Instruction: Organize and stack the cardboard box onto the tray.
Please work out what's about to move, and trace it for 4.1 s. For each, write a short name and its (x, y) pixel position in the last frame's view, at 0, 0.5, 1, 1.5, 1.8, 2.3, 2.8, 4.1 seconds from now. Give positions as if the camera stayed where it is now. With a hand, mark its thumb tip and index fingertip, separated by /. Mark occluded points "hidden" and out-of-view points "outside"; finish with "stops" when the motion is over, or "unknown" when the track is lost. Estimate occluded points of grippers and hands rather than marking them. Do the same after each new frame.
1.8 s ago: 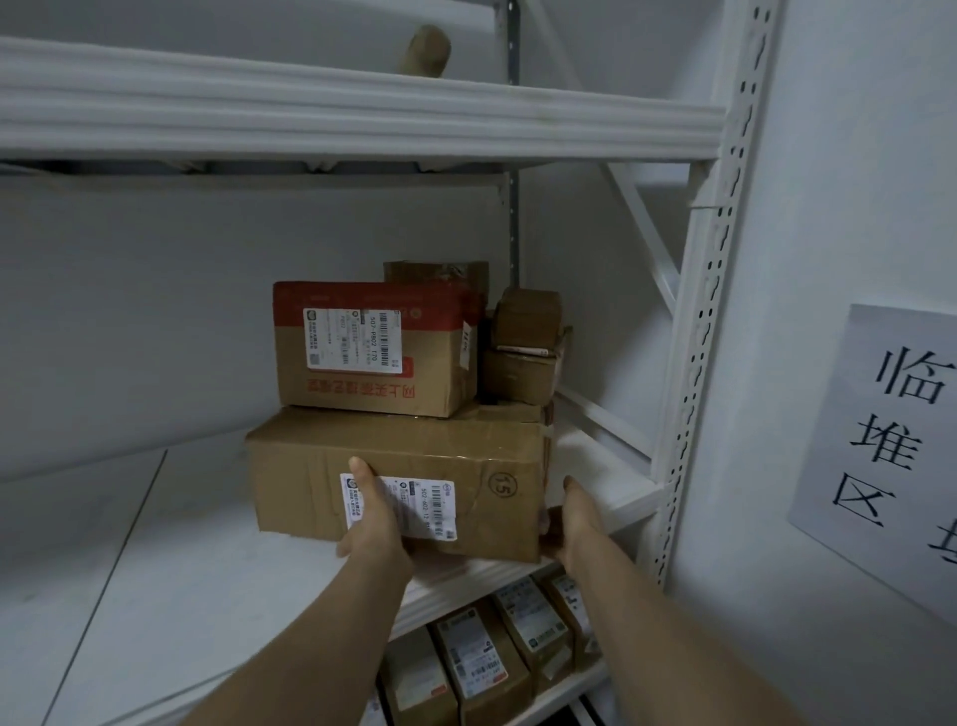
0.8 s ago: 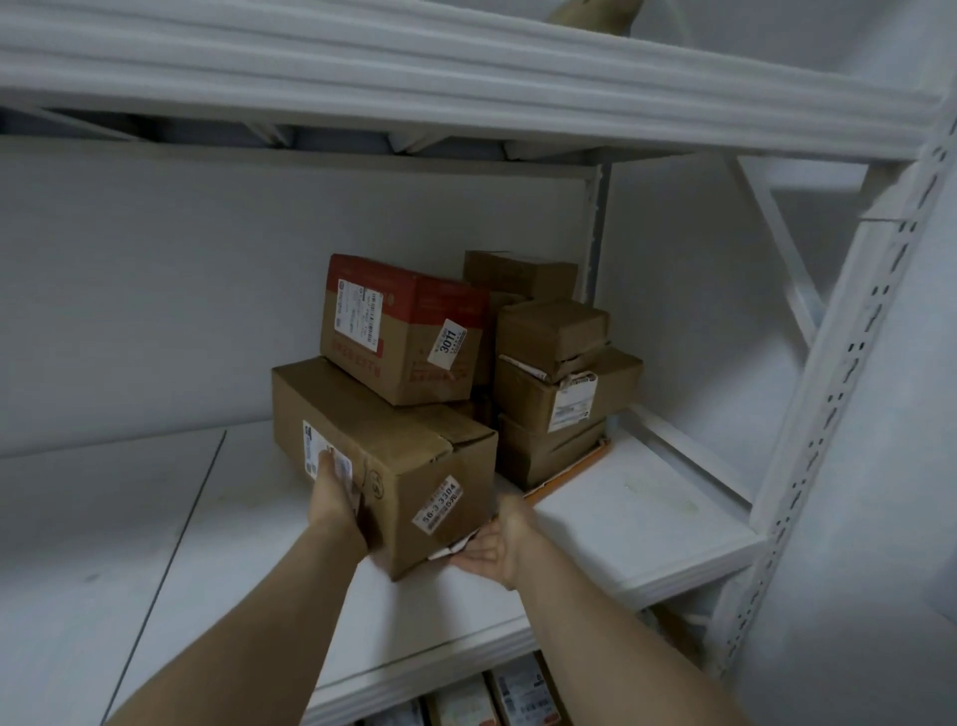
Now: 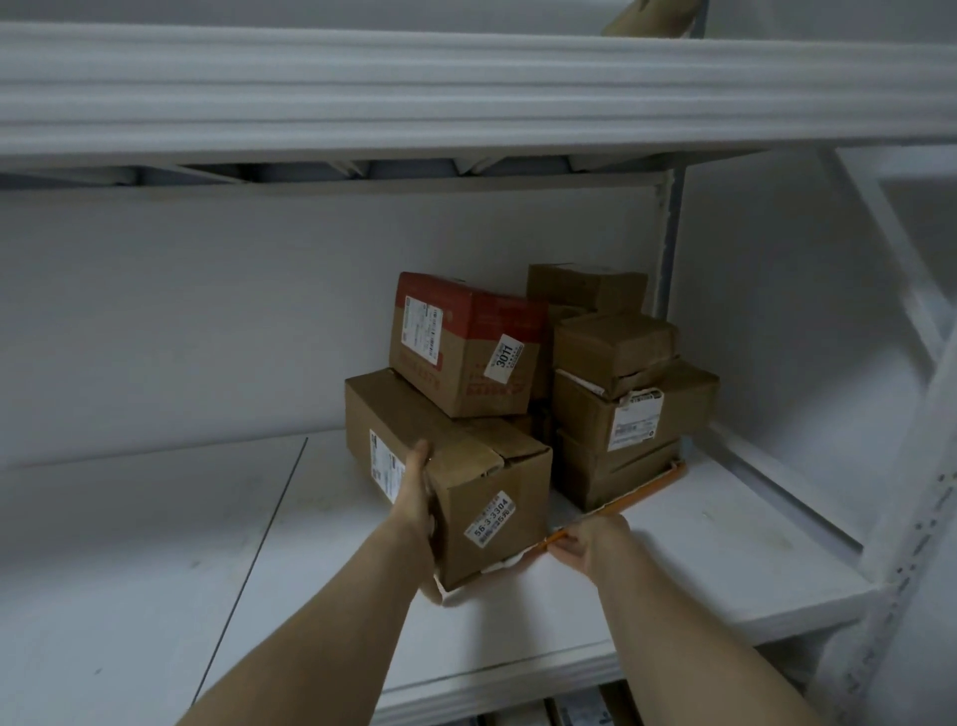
orange-edged flat tray: (565, 531) (517, 522) (475, 501) (443, 518) (582, 540) stops
large long brown cardboard box: (449, 476) (425, 469) (418, 456) (403, 440) stops
red-topped cardboard box: (467, 344) (458, 340) (458, 337) (442, 329) (450, 335) stops
small taped brown cardboard box: (615, 352) (588, 357) (565, 355) (548, 353) (567, 347) (569, 343) (564, 349) (655, 580)
medium brown box with white label: (636, 410) (619, 419) (606, 417) (589, 417) (605, 416) (600, 412) (597, 413) (592, 409)
left hand: (435, 442)/(451, 502) (365, 439)/(408, 472) (363, 423)/(388, 456) (476, 339)/(433, 304) (561, 353)/(503, 305) (549, 348)/(516, 309) (538, 328)/(507, 326) (608, 543)/(594, 529)
right hand: (561, 535)/(560, 528) (509, 537)/(509, 532) (488, 526)/(487, 523) (594, 466)/(584, 476) (627, 394)/(647, 420) (608, 398)/(629, 410) (669, 388)/(669, 388) (631, 666)/(673, 578)

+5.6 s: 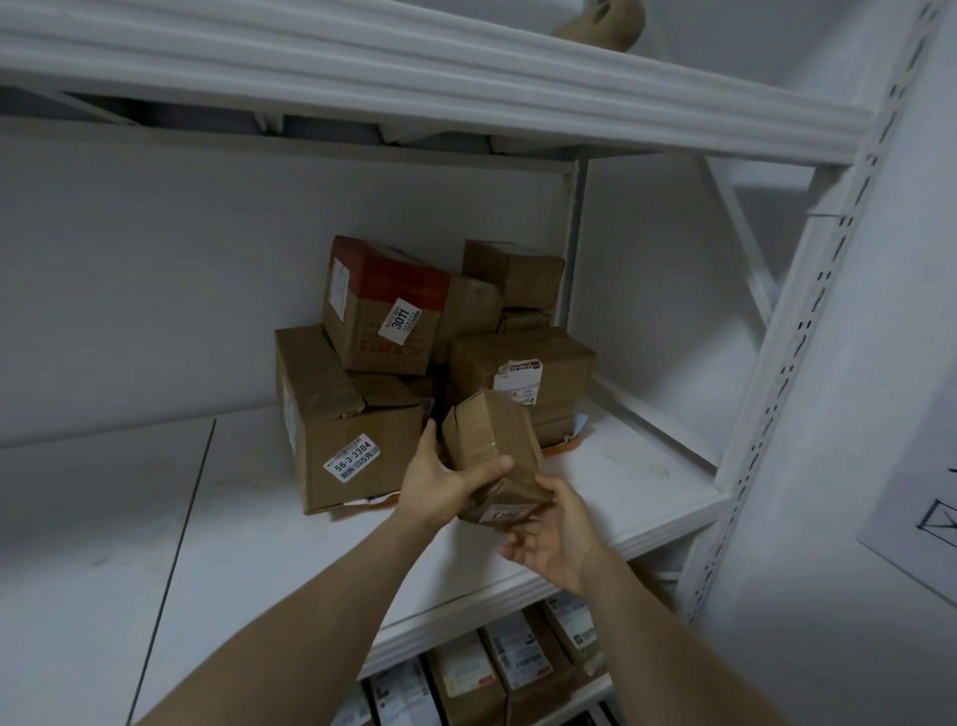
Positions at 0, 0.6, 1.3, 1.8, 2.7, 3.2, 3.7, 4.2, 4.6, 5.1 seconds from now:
large long brown cardboard box: (347, 422) (347, 422) (347, 422) (347, 422) (347, 422) (347, 422) (347, 422) (347, 422) (347, 422) (341, 402)
small taped brown cardboard box: (496, 457) (500, 477) (472, 507) (457, 487) (475, 473) (477, 480) (468, 479) (471, 482) (483, 473) (475, 462)
left hand: (519, 459)/(445, 416) (481, 451)/(461, 406) (468, 456)/(464, 484) (422, 434)/(446, 466) (455, 448)/(416, 459) (473, 491)/(442, 437) (481, 524)/(458, 454) (478, 503)/(457, 440) (445, 454)/(438, 425) (407, 448)/(398, 381)
right hand: (527, 477)/(495, 506) (532, 475)/(499, 523) (507, 494)/(499, 491) (469, 532)/(500, 448) (436, 515)/(520, 416) (444, 540)/(504, 421) (497, 454)/(496, 462) (502, 465)/(498, 468) (519, 467)/(498, 486) (515, 476)/(475, 485)

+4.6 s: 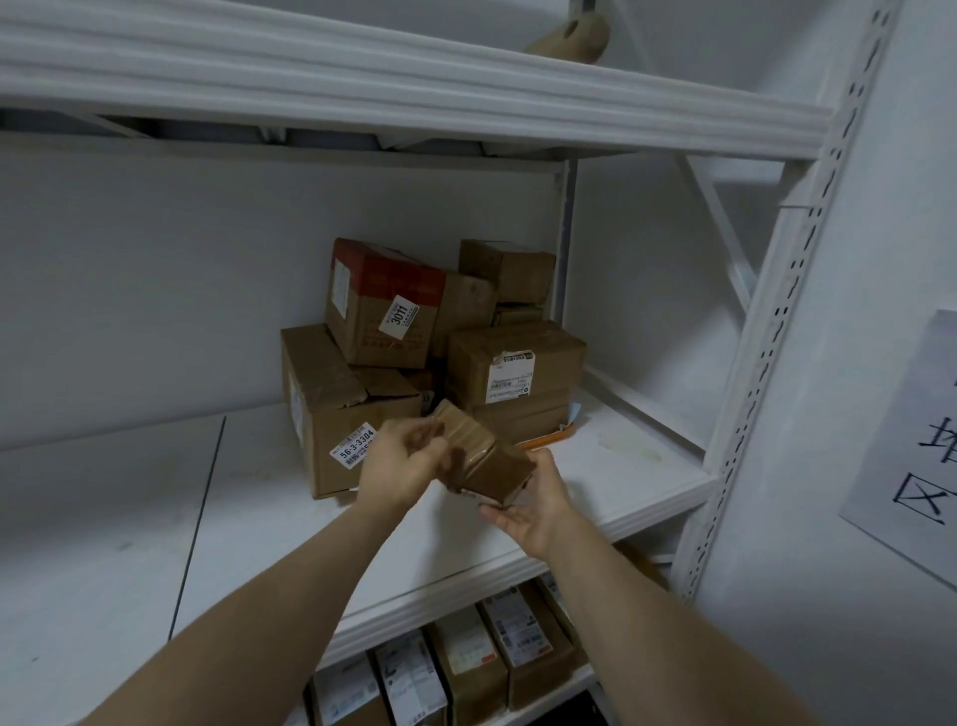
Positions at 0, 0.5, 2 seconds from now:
small taped brown cardboard box: (478, 455) (473, 448) (441, 428)
left hand: (442, 437)/(436, 412) (408, 434)/(398, 372) (375, 431)/(305, 375)
right hand: (512, 450)/(493, 468) (510, 459)/(473, 470) (457, 454)/(448, 455)

